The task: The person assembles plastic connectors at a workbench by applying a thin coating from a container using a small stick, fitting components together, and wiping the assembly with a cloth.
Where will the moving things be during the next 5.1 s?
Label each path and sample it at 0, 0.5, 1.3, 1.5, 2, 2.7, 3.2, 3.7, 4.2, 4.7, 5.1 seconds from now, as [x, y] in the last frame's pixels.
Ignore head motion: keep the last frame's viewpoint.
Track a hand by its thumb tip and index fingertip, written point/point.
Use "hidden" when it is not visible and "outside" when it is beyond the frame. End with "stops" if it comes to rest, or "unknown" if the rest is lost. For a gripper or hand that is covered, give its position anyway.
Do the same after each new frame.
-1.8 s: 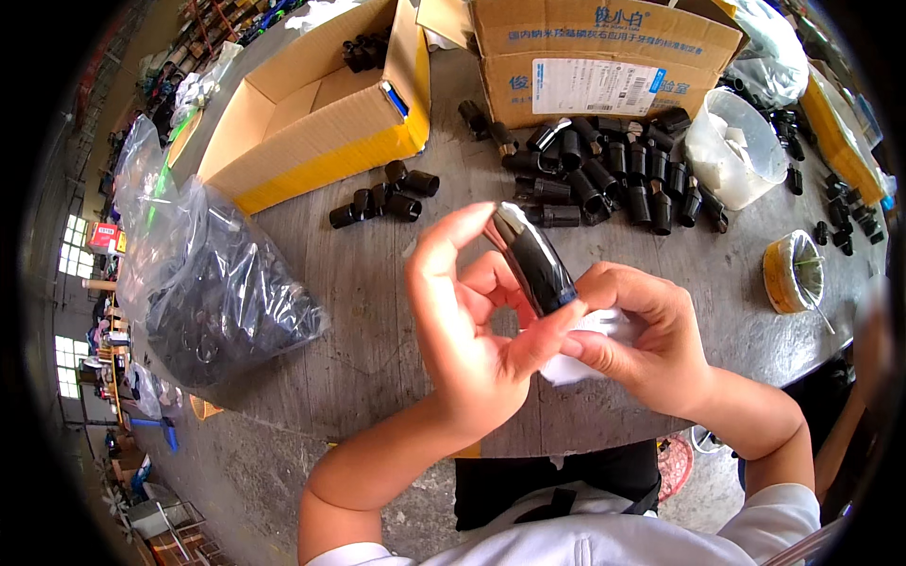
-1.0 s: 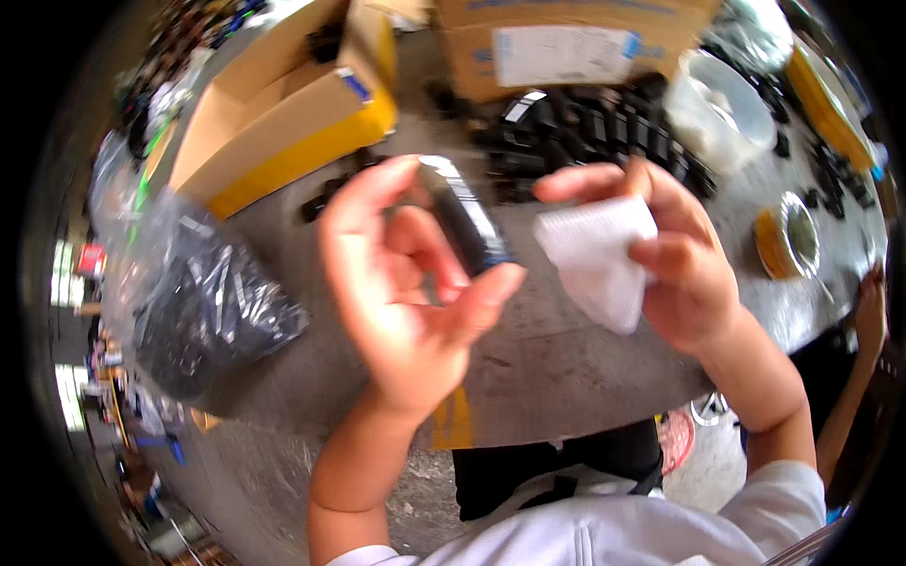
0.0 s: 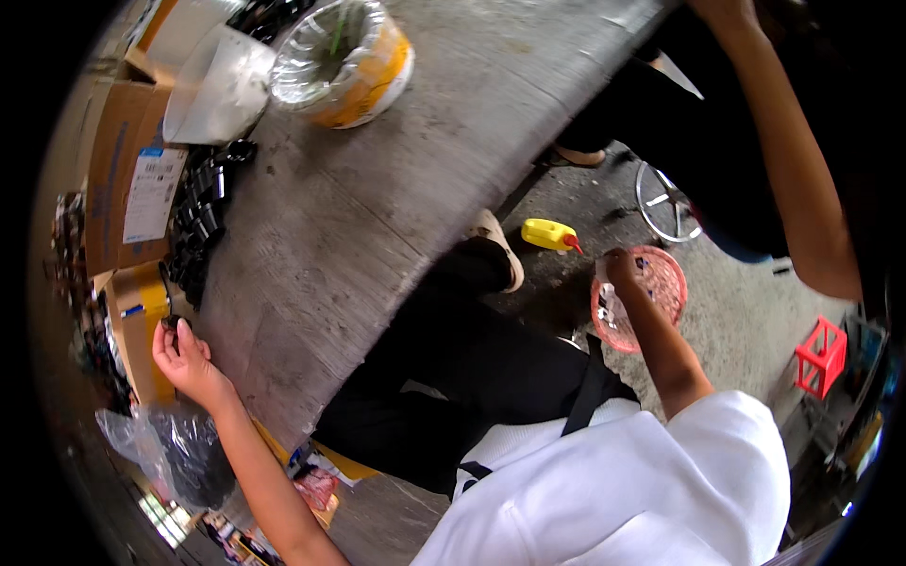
black connector with metal tip: [171, 325] [176, 340] [176, 339] [178, 337] [170, 326] [277, 509] [309, 528] [316, 526] [325, 523] [350, 533] [359, 533]
white wiping cloth: [603, 269] hidden hidden hidden [586, 266] [309, 507] [329, 523] [353, 513] [377, 502] [374, 524] [370, 510]
left hand: [177, 325]/[162, 322] [176, 346]/[165, 341] [179, 345]/[166, 339] [179, 342]/[168, 338] [176, 332]/[158, 330] [333, 538]/[235, 486] [363, 549]/[263, 513] [348, 524]/[279, 523] [379, 535]/[265, 498] [413, 546]/[284, 515] [383, 520]/[306, 516]
right hand: [608, 257]/[604, 255] [598, 265]/[603, 267] [599, 268]/[603, 270] [595, 267]/[598, 268] [594, 255]/[595, 257] [328, 517]/[306, 516] [355, 523]/[312, 534] [375, 526]/[333, 537] [397, 493]/[348, 497] [393, 533]/[361, 527] [398, 523]/[350, 533]

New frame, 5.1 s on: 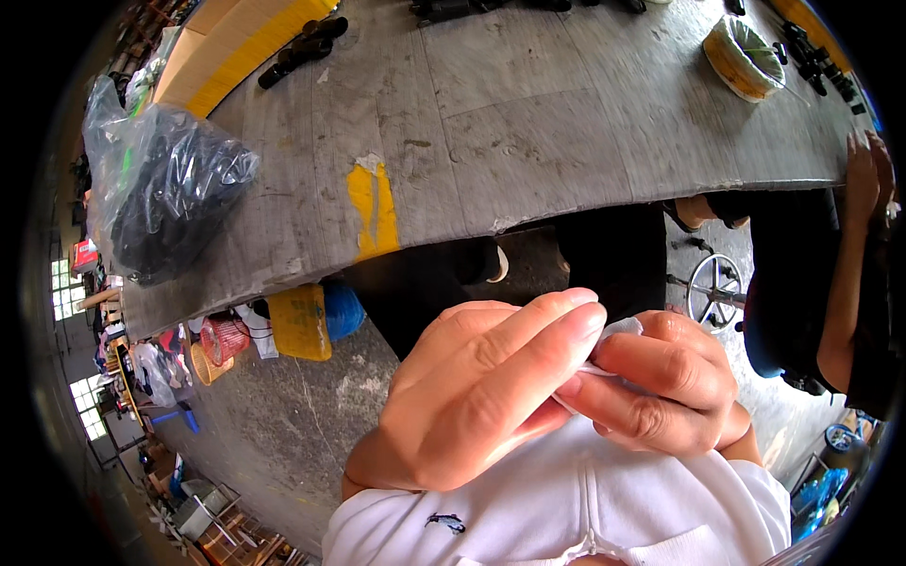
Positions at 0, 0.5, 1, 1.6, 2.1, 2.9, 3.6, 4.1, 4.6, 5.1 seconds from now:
black connector with metal tip: [578, 382] [586, 390] [574, 379] [501, 337] [502, 336] [531, 286] [486, 288] [538, 404] [549, 410] [549, 403]
white wiping cloth: [612, 348] [617, 386] [629, 367] [640, 348] [593, 340] [580, 386] [590, 345] [603, 389] [569, 438] [580, 404]
left hand: [557, 384]/[588, 308] [584, 437]/[574, 310] [579, 479]/[539, 299] [533, 396]/[434, 237] [527, 416]/[467, 255] [574, 335]/[479, 222] [535, 344]/[433, 207] [524, 502]/[522, 319] [574, 468]/[540, 348] [593, 432]/[547, 339]
right hand: [591, 390]/[572, 376] [594, 387]/[601, 387] [600, 363]/[584, 347] [680, 342]/[652, 323] [613, 343]/[608, 310] [571, 362]/[582, 345] [617, 395]/[629, 376] [595, 420]/[598, 411] [551, 452]/[578, 446] [567, 442]/[574, 407]

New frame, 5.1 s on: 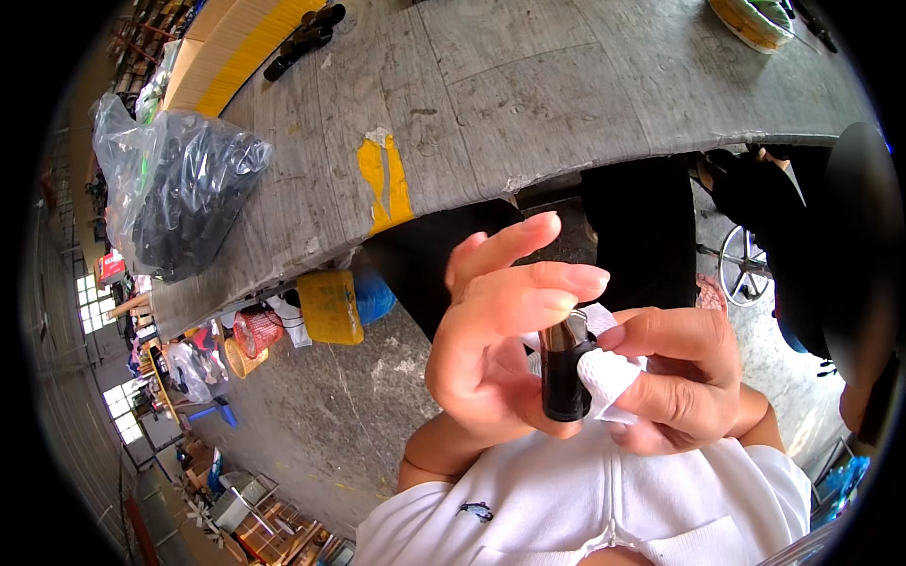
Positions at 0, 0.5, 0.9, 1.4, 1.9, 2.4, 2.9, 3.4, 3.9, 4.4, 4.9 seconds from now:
black connector with metal tip: [566, 368] [601, 383] [601, 360] [590, 336] [580, 311] [587, 329] [587, 325] [533, 264] [276, 80] [287, 94] hidden
white wiping cloth: [603, 371] [624, 344] [572, 350] [555, 327] [584, 350] [619, 379] [628, 349] [637, 344] [635, 333] [609, 328] hidden
left hand: [615, 400]/[561, 297] [630, 351]/[597, 314] [628, 403]/[601, 297] [619, 372]/[581, 263] [622, 335]/[586, 271] [549, 358]/[543, 258] [576, 348]/[559, 324] [544, 290]/[498, 281] [279, 84]/[271, 87] [286, 95]/[274, 99] [292, 81]/[286, 82]
right hand: [591, 414]/[596, 373] [611, 381]/[648, 356] [631, 361]/[648, 330] [614, 298]/[638, 287] [596, 375]/[568, 321] [640, 364]/[567, 349] [606, 368]/[595, 349] [613, 310]/[576, 313] [620, 302]/[613, 309] [587, 294]/[577, 300] [518, 292]/[506, 292]

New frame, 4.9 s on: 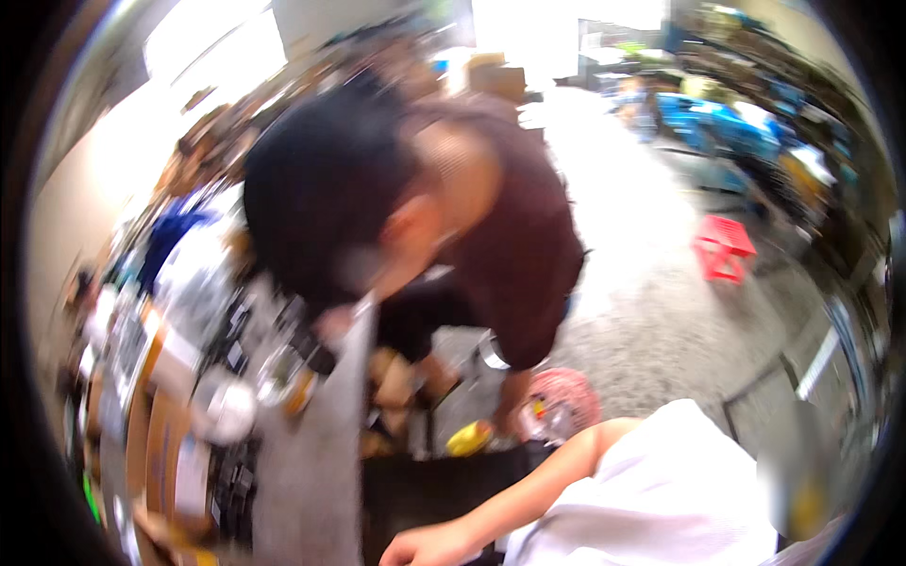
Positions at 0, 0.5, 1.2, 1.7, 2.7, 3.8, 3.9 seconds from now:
black connector with metal tip: hidden hidden outside [156, 553] [149, 535] hidden hidden
right hand: outside [410, 553]/[411, 553] [312, 541]/[300, 545] [323, 537]/[309, 540] [319, 529]/[311, 534] [289, 523]/[285, 528] [263, 531]/[262, 533]

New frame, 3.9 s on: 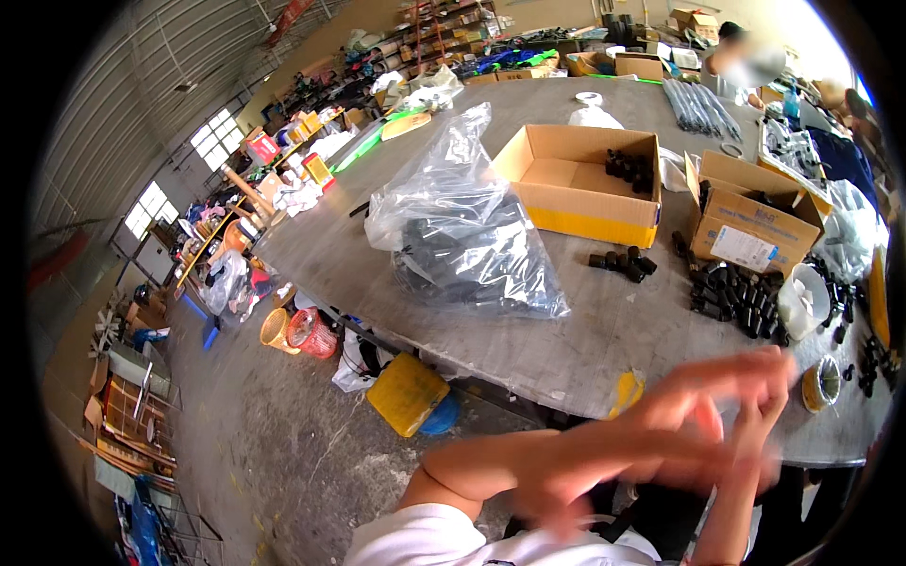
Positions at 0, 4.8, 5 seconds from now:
left hand: [604, 536]/[748, 438] [630, 444]/[635, 346] [699, 299]/[699, 274]
right hand: [746, 365]/[745, 363] [857, 402]/[863, 382] [797, 354]/[798, 339]

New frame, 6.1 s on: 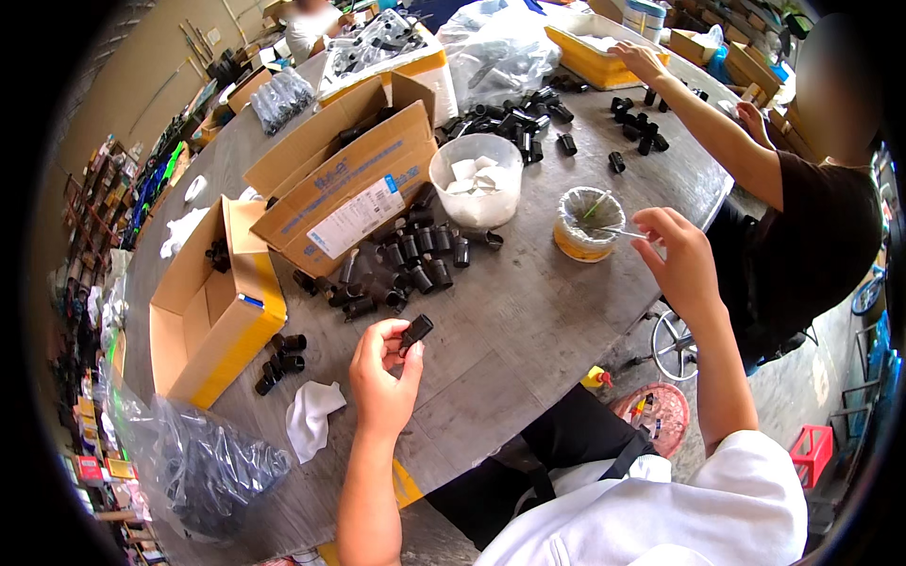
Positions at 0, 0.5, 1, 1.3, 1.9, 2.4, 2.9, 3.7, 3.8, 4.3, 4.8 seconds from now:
black cylindrical connector: [415, 333] [401, 333] [409, 333] [405, 337] [484, 340] [517, 391] [498, 415] [498, 443] stops
thin applicator stick with white handle: [623, 232] [612, 220] [618, 222] [633, 223] [619, 277] [587, 366] [570, 396] [553, 436] [550, 438] [538, 444] [553, 432]
left hand: [411, 346]/[401, 326] [401, 346]/[393, 327] [405, 352]/[397, 329] [411, 353]/[394, 331] [476, 369]/[475, 338] [503, 425]/[512, 384] [515, 435]/[479, 416] [513, 447]/[475, 465] [507, 446]/[481, 463] [497, 451]/[492, 474] [511, 461]/[473, 445]
right hand: [640, 241]/[641, 227] [633, 225]/[635, 221] [627, 218]/[635, 227] [635, 224]/[636, 230] [638, 257]/[643, 251] [600, 367]/[618, 348] [589, 394]/[606, 378] [571, 432]/[590, 419] [568, 436]/[586, 422] [562, 444]/[574, 431] [567, 431]/[579, 423]

